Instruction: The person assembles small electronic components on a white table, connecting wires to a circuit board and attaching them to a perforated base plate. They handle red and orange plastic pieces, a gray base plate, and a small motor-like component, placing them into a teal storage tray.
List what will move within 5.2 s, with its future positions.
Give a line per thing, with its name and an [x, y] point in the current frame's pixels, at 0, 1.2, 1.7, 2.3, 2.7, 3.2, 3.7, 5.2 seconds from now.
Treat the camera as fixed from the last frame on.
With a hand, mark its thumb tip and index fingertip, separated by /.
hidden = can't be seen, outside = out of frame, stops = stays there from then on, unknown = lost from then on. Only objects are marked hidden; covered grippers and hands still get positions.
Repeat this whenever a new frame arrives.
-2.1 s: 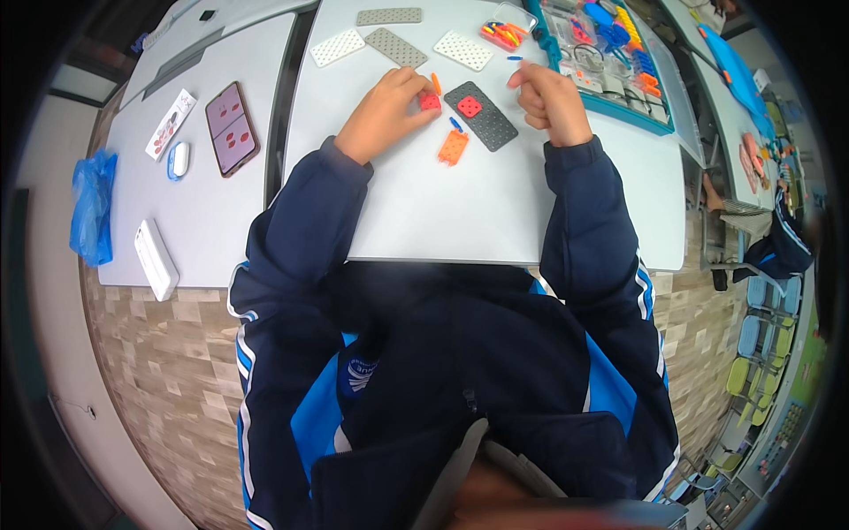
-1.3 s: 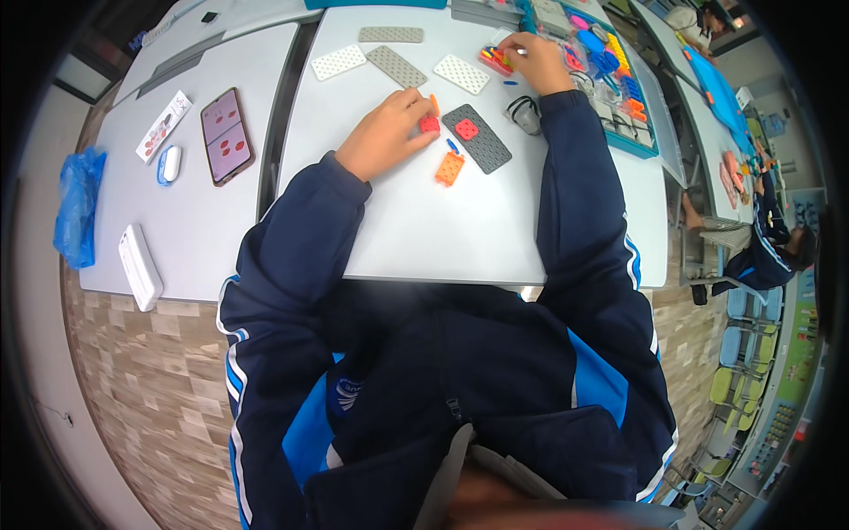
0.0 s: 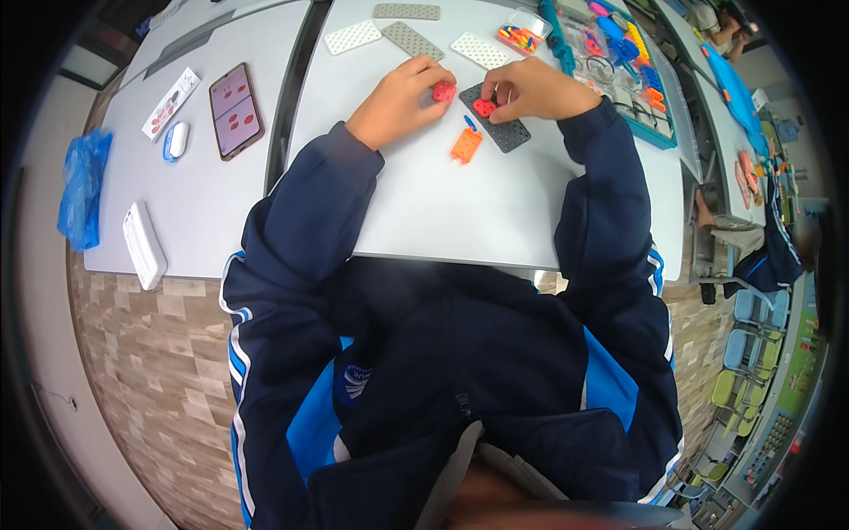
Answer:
red square plastic piece: [443, 91] [447, 74] [441, 73] [441, 60] [441, 65] [445, 72] [439, 65] [440, 65]
red square plastic piece: [484, 106] [454, 75] [450, 71] [449, 61] [448, 67] [450, 74] [445, 67] [446, 67]
left hand: [444, 99]/[453, 82] [452, 85]/[446, 57] [452, 83]/[444, 53] [442, 74]/[437, 55] [443, 79]/[438, 57] [448, 85]/[447, 62] [443, 78]/[439, 54] [438, 82]/[437, 57]
right hand: [495, 116]/[491, 98] [457, 81]/[452, 69] [454, 81]/[453, 71] [456, 63]/[448, 59] [455, 62]/[447, 64] [454, 63]/[451, 69] [448, 61]/[447, 69] [445, 66]/[446, 64]

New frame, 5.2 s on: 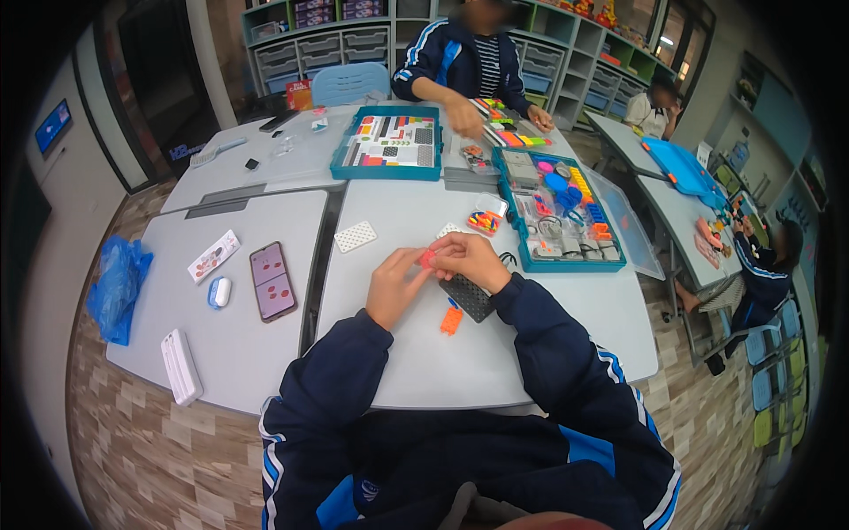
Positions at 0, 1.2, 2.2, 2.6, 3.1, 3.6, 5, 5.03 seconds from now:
red square plastic piece: [427, 258] [429, 263] [624, 191] [596, 272] [637, 446] [590, 392] [590, 375] [587, 374]
red square plastic piece: [431, 260] [431, 265] [628, 191] [602, 269] [641, 444] [596, 386] [596, 367] [593, 366]
left hand: [427, 271]/[424, 251] [431, 276]/[427, 253] [479, 328]/[494, 294] [480, 298]/[490, 259] [477, 281]/[489, 247] [380, 216]/[376, 200] [244, 266]/[242, 256] [243, 266]/[242, 256]
right hand: [431, 258]/[432, 255] [432, 264]/[435, 253] [628, 189]/[625, 188] [606, 278]/[605, 268] [641, 440]/[643, 429] [599, 393]/[589, 379] [601, 381]/[590, 359] [599, 380]/[589, 358]

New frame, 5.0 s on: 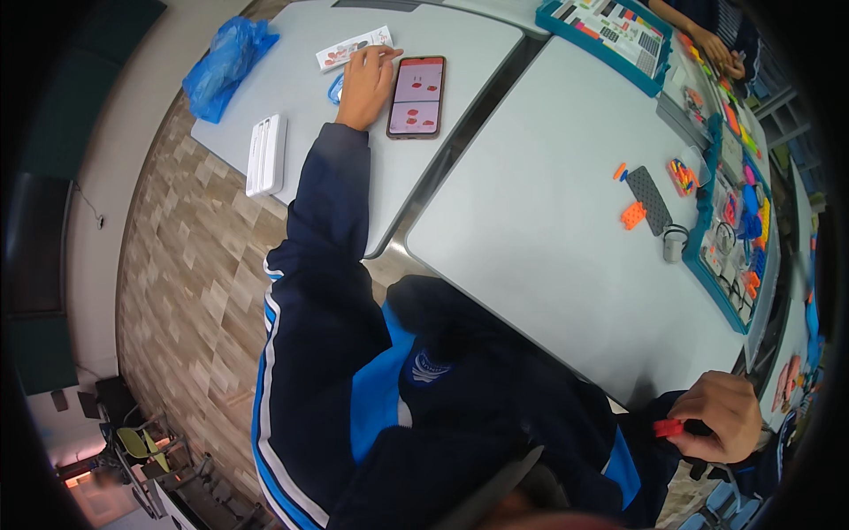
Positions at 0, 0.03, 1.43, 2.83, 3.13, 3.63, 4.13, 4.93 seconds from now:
red square plastic piece: [665, 428] [664, 425] hidden hidden hidden hidden [693, 243] [643, 221]
red square plastic piece: [674, 427] [673, 424] hidden hidden hidden hidden [695, 242] [643, 216]
left hand: [388, 64]/[391, 53] [388, 64]/[391, 52] [608, 245]/[644, 207] [612, 240]/[643, 208] [612, 240]/[643, 209] [612, 235]/[639, 208] [616, 221]/[636, 202] [616, 212]/[639, 190]

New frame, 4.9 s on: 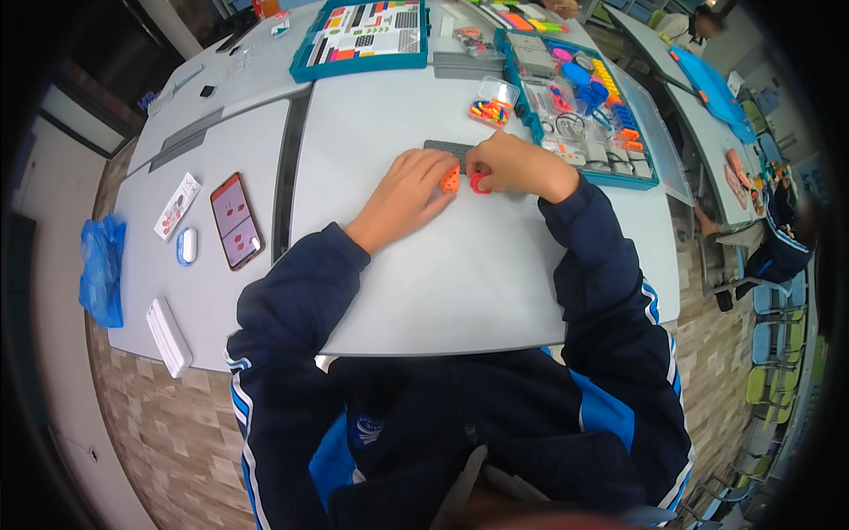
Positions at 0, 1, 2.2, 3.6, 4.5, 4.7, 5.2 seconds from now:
red square plastic piece: [479, 184] [477, 220] stops
red square plastic piece: [479, 179] [472, 197] stops
orange perforated block: [450, 178] hidden hidden [452, 201] stops
small clear box of colorful pins: [488, 113] [488, 112] [474, 122] [469, 120] [446, 137] [428, 144] [413, 141]
right hand: [486, 189]/[480, 178] [511, 109]/[510, 103] [490, 104]/[487, 94] [486, 150]/[472, 133] [459, 145]/[458, 127] [443, 157]/[440, 138] [426, 160]/[433, 155]

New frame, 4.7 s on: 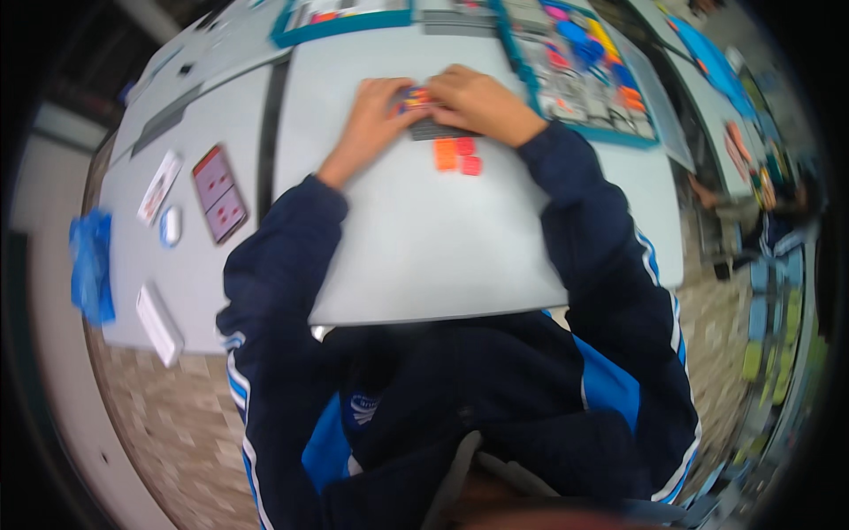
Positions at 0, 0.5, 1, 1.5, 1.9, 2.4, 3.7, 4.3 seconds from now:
small clear box of colorful pins: [418, 99] [399, 98] [407, 99] [392, 78] [381, 74] [393, 83] [412, 92] [408, 93]
small orange pin: [386, 113] [386, 113] [386, 113] [386, 113] [386, 113] [404, 108] hidden hidden
left hand: [421, 113]/[409, 82] [396, 112]/[397, 83] [405, 114]/[392, 76] [401, 94]/[362, 52] [384, 90]/[342, 57] [391, 103]/[367, 59] [397, 108]/[405, 79] [403, 101]/[406, 83]
right hand: [434, 112]/[431, 94] [416, 117]/[423, 112] [418, 93]/[408, 75] [412, 83]/[415, 72] [388, 118]/[394, 108] [423, 108]/[420, 95] [428, 85]/[423, 66] [415, 98]/[416, 86]

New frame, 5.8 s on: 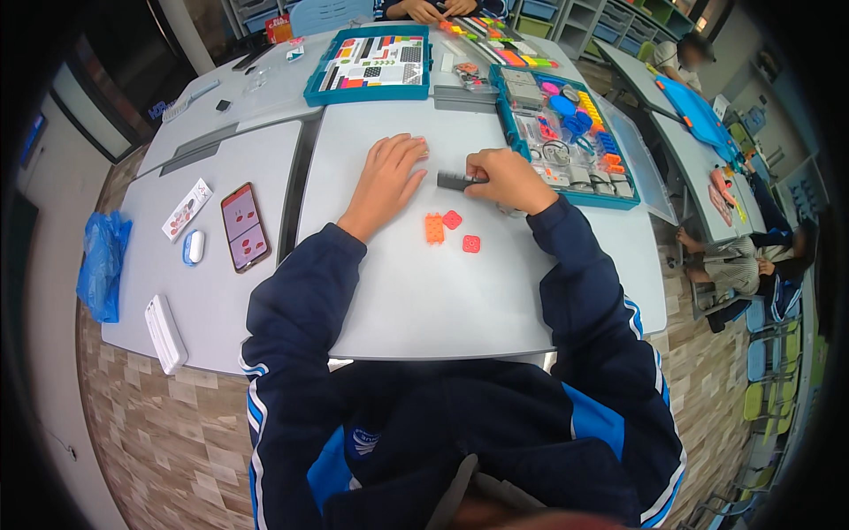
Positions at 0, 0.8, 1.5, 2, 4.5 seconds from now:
dark gray perforated base plate: [467, 184] [510, 167] [510, 182] [504, 189] [466, 190]
left hand: [421, 174]/[426, 149] [248, 515]/outside [359, 476]/[353, 498] [370, 439]/[382, 430] [450, 175]/[448, 143]
right hand: [466, 189]/[479, 176] [517, 175]/[518, 162] [524, 190]/[520, 174] [518, 199]/[515, 185] [481, 193]/[486, 189]

